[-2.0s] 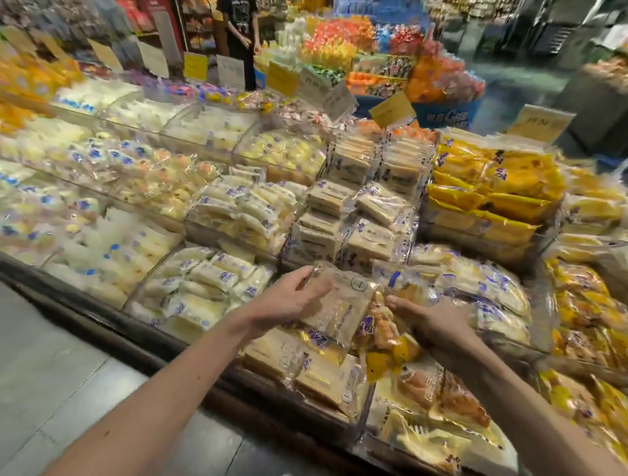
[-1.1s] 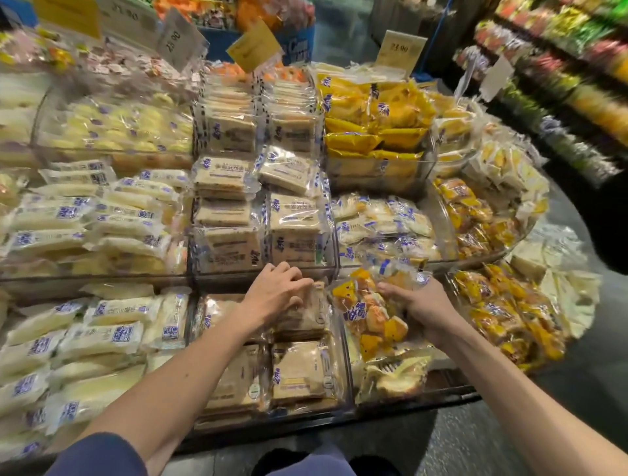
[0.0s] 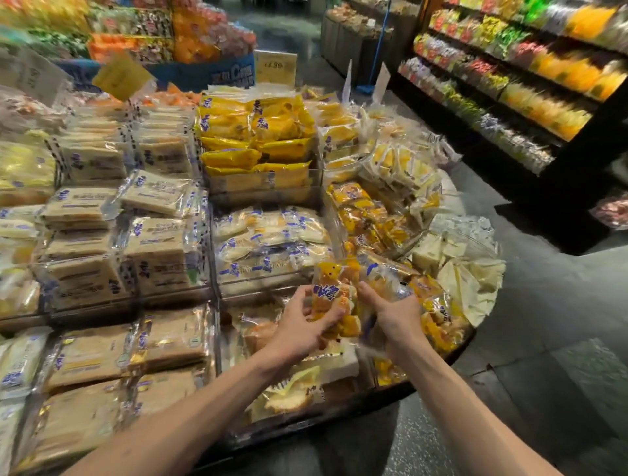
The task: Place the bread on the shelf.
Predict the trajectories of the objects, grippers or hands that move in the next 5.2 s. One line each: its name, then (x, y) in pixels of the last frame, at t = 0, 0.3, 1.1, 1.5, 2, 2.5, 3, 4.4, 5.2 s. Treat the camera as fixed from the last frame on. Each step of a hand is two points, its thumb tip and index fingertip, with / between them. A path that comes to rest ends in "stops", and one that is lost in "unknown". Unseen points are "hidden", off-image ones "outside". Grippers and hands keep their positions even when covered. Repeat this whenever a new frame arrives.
yellow mini bun bag: (334, 297) (392, 286) (374, 235) (378, 235) (372, 236) (372, 233) stops
clear packet of white bread with blue print: (381, 285) (443, 294) (442, 252) (439, 249) (436, 249) (385, 232) (304, 212) (275, 215) (275, 215)
brown toast slice packet: hidden hidden hidden hidden hidden (426, 211) (367, 215) (315, 201) (219, 350)
small white bread packet: hidden hidden hidden hidden hidden hidden (378, 252) (336, 236) (264, 314)
left hand: (346, 309)/(328, 292) (404, 296)/(388, 275) (365, 239)/(368, 221) (357, 236)/(389, 211) (357, 245)/(371, 210) (389, 237)/(375, 234) (307, 222)/(289, 210) (300, 194)/(319, 226) (208, 351)/(201, 340)
right hand: (351, 279)/(374, 291) (436, 278)/(444, 277) (444, 243)/(451, 245) (447, 238)/(438, 243) (443, 236)/(436, 239) (394, 220)/(392, 228) (369, 215)/(368, 227) (316, 239)/(320, 218) (245, 334)/(254, 329)

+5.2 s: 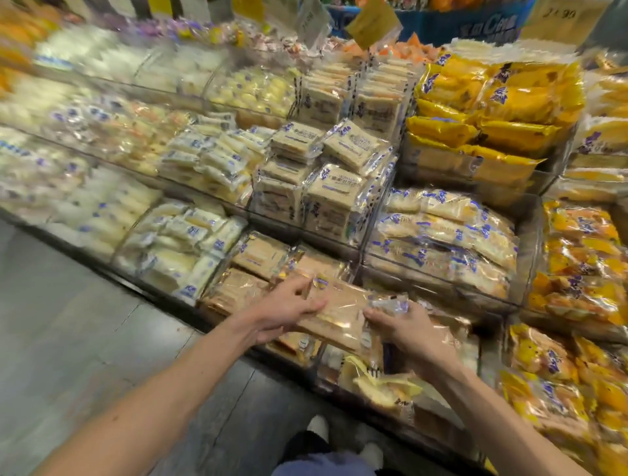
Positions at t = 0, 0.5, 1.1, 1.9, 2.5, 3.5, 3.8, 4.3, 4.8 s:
brown toast slice packet: (336, 312) (262, 281) (245, 243) (229, 242) hidden hidden hidden hidden hidden
small white bread packet: (390, 305) (314, 281) (286, 246) (352, 290) outside outside outside outside outside
left hand: (327, 305)/(327, 293) (255, 291)/(265, 262) (243, 251)/(260, 227) (377, 269)/(368, 297) outside outside outside outside outside
right hand: (363, 312)/(373, 312) (293, 282)/(306, 276) (269, 251)/(274, 258) (388, 276)/(350, 250) outside outside outside outside outside

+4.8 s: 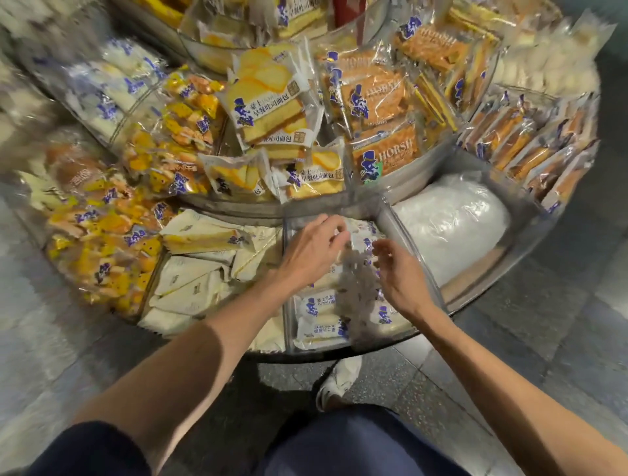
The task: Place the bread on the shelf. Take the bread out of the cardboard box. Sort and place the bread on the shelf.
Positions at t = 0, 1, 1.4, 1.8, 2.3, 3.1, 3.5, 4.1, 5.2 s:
left hand: (347, 232)/(344, 235) outside outside outside outside outside outside outside unknown
right hand: (371, 253)/(370, 248) outside outside outside outside outside outside outside outside

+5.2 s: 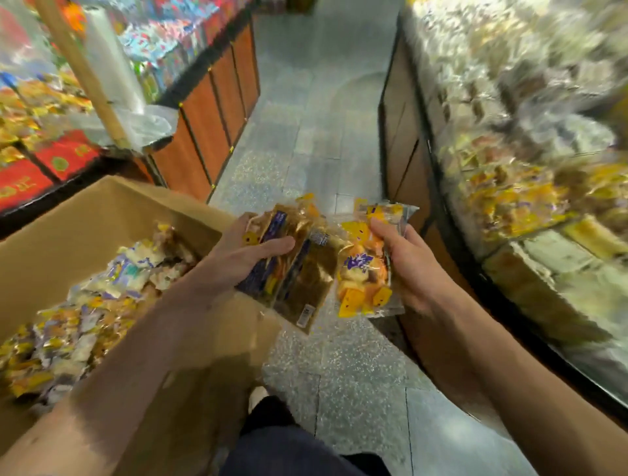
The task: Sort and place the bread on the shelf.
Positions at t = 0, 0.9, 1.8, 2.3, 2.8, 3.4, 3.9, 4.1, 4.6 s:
brown toast slice packet: (294, 270) (484, 181) outside outside outside outside (625, 145) (582, 122) (508, 102)
yellow mini bun bag: (275, 221) (500, 151) (600, 154) (622, 164) outside outside stops
yellow mini bun bag: (363, 270) (518, 208) outside outside outside outside outside (617, 123) (533, 119)
yellow mini bun bag: (385, 218) (549, 166) outside outside outside outside outside outside (555, 104)
left hand: (299, 243)/(271, 215) (500, 129)/(492, 146) (624, 140)/(608, 152) outside outside outside outside (598, 111)/(578, 131) (502, 102)/(503, 95)
right hand: (367, 222)/(364, 225) (520, 170)/(535, 173) outside outside outside outside outside (596, 120)/(621, 130) (539, 103)/(544, 111)

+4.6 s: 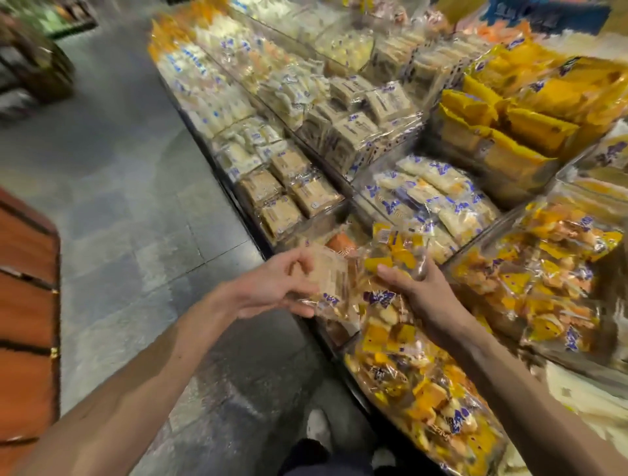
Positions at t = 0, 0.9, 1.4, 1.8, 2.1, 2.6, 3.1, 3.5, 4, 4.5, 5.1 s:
brown toast slice packet: (329, 283) (249, 215) (278, 209) (284, 219) stops
yellow mini bun bag: (385, 299) (283, 238) (308, 211) (304, 210) (286, 214) (260, 227) (316, 275) (404, 356) (473, 372) (525, 267) (524, 274)
yellow mini bun bag: (397, 247) (294, 205) (320, 181) (320, 178) (304, 183) (264, 223) (287, 317) (441, 446) (588, 436) outside outside
left hand: (320, 288)/(312, 276) (236, 215)/(239, 197) (279, 192)/(291, 190) (283, 202)/(285, 198) (287, 186)/(288, 190) (247, 222)/(275, 223) (311, 279)/(328, 282) (422, 307)/(408, 351) (495, 356)/(490, 358) (527, 242)/(532, 229) (503, 246)/(554, 246)
right hand: (376, 273)/(387, 250) (287, 210)/(288, 221) (309, 184)/(311, 195) (303, 175)/(320, 200) (284, 175)/(327, 209) (283, 229)/(306, 239) (288, 308)/(340, 327) (412, 420)/(493, 439) (534, 420)/(597, 424) (604, 340)/outside (615, 347)/outside

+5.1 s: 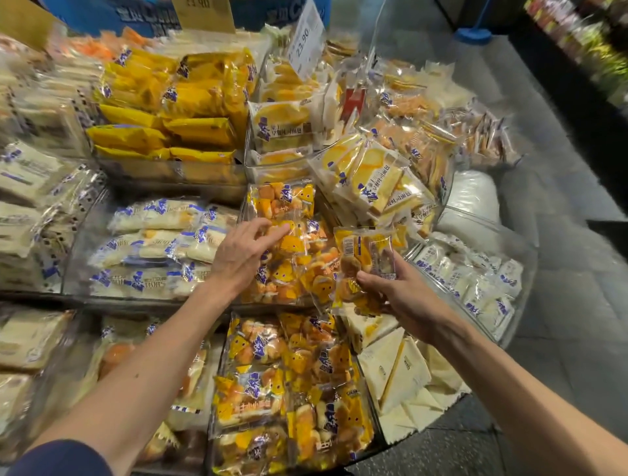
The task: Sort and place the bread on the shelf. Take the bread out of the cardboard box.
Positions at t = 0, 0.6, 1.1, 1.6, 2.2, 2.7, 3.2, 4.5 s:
yellow mini bun bag: (285, 257) (274, 275) (274, 275) (274, 275) (274, 275) hidden hidden hidden
yellow mini bun bag: (365, 260) (348, 247) (313, 230) (303, 232) (326, 257) hidden hidden hidden
left hand: (257, 246)/(284, 223) (304, 213)/(319, 239) (304, 225)/(299, 210) (291, 235)/(290, 216) (372, 251)/(341, 253) unknown
right hand: (356, 279)/(361, 250) (347, 274)/(347, 226) (332, 252)/(336, 226) (322, 242)/(318, 231) (415, 297)/(432, 310) outside unknown

